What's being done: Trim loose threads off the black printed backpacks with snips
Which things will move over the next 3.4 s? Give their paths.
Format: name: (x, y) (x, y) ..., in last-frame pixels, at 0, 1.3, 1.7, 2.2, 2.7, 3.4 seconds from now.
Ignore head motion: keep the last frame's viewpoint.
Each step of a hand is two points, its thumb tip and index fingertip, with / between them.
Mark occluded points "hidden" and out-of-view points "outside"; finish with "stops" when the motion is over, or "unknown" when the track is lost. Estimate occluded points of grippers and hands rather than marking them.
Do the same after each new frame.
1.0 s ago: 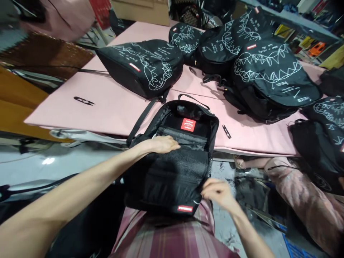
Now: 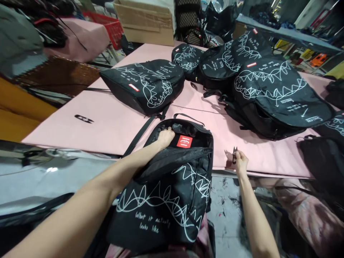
black printed backpack: (166, 185) (178, 208) (152, 225) (158, 200) (163, 182) (182, 186)
black thread snips: (235, 155) (213, 197) (192, 207) (179, 191) (227, 196) (232, 175)
left hand: (173, 135)/(173, 135) (146, 199)/(159, 196) (145, 166)/(145, 154) (166, 166)/(154, 156) (130, 99)/(133, 102) (142, 174)/(153, 169)
right hand: (237, 151)/(234, 151) (208, 189)/(213, 166) (183, 198)/(192, 170) (176, 184)/(175, 171) (207, 189)/(213, 190) (226, 170)/(226, 168)

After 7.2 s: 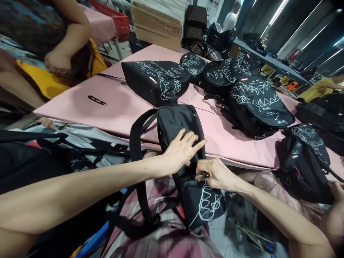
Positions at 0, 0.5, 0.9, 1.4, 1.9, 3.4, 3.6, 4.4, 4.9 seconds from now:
black printed backpack: (188, 165) (185, 166) (190, 163) (192, 160) (188, 158) (208, 159) (202, 159) (179, 159) (178, 161)
black thread snips: (203, 176) (212, 142) (209, 187) hidden hidden hidden (220, 218) (228, 160) (199, 187)
left hand: (189, 159)/(205, 142) (196, 125)/(203, 116) (179, 178)/(180, 179) (169, 192)/(177, 196) (189, 174)/(183, 177) (183, 216)/(187, 219) (182, 191)/(183, 197) unknown
right hand: (200, 176)/(199, 180) (199, 142)/(200, 145) (204, 178)/(196, 179) (195, 198)/(191, 198) (193, 194)/(188, 195) (207, 213)/(198, 208) (216, 204)/(203, 197) (214, 157)/(214, 145) (195, 180)/(186, 168)

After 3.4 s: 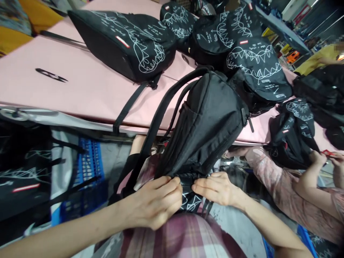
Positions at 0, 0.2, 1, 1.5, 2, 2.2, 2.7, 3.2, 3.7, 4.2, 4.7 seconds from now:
black printed backpack: (202, 140) (194, 140) (169, 141) (166, 144) (167, 148) (171, 147) (170, 148) (173, 143) (181, 137) (183, 135) (185, 134)
black thread snips: hidden (215, 198) (224, 139) (193, 169) (181, 157) (184, 157) (190, 170) (194, 177) (197, 183) (201, 190) (196, 169)
left hand: (175, 202)/(182, 202) (173, 177)/(176, 182) unknown
right hand: (202, 193)/(192, 189) (211, 186)/(197, 180) (209, 137)/(209, 124) (189, 162)/(177, 151) (186, 158)/(176, 158) (190, 157)/(183, 153) (179, 171)/(180, 174) (179, 188)/(174, 186) (187, 188)/(181, 181) (194, 180)/(187, 176) (196, 170)/(192, 172)

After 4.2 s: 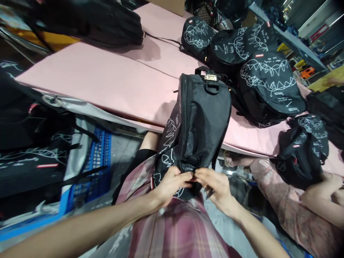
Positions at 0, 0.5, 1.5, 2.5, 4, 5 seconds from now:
black thread snips: (207, 191) (203, 171) (194, 173) (211, 180) (210, 175) (243, 156)
left hand: (196, 174)/(186, 177) (195, 176)/(181, 185) (193, 178)/(189, 186) (195, 174)/(195, 182) (194, 173)/(190, 184) (194, 172)/(192, 175)
right hand: (202, 180)/(195, 176) (203, 172)/(199, 174) (201, 174)/(196, 171) (207, 180)/(211, 175) (207, 174)/(210, 175) (232, 153)/(225, 166)

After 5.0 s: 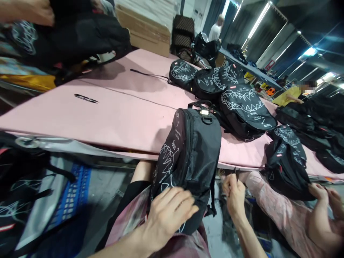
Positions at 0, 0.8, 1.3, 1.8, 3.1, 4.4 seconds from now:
black printed backpack: (188, 166) (207, 170) (207, 119) (204, 118) (210, 122) (204, 120)
black thread snips: (236, 174) (223, 198) (256, 154) (259, 128) (253, 141) hidden
left hand: (196, 200)/(194, 203) (203, 160)/(197, 159) (186, 153)/(186, 161) (191, 149)/(195, 141) (210, 125)/(217, 106) (224, 139)/(218, 120)
right hand: (226, 174)/(223, 187) (207, 195)/(212, 184) (248, 149)/(244, 139) (248, 124)/(244, 125) (247, 133)/(246, 121) (219, 81)/(213, 87)

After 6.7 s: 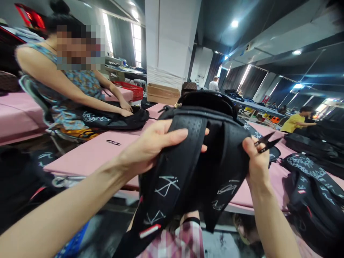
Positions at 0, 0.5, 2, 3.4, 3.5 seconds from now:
black printed backpack: (196, 161) (172, 202) (174, 195) (173, 199) (173, 198)
black thread snips: (267, 142) (198, 194) (201, 194) stops
left hand: (193, 133)/(201, 133) (163, 185)/(174, 192) (162, 208)/(165, 205) stops
right hand: (239, 139)/(244, 150) (192, 196)/(194, 197) (193, 197)/(199, 202) stops

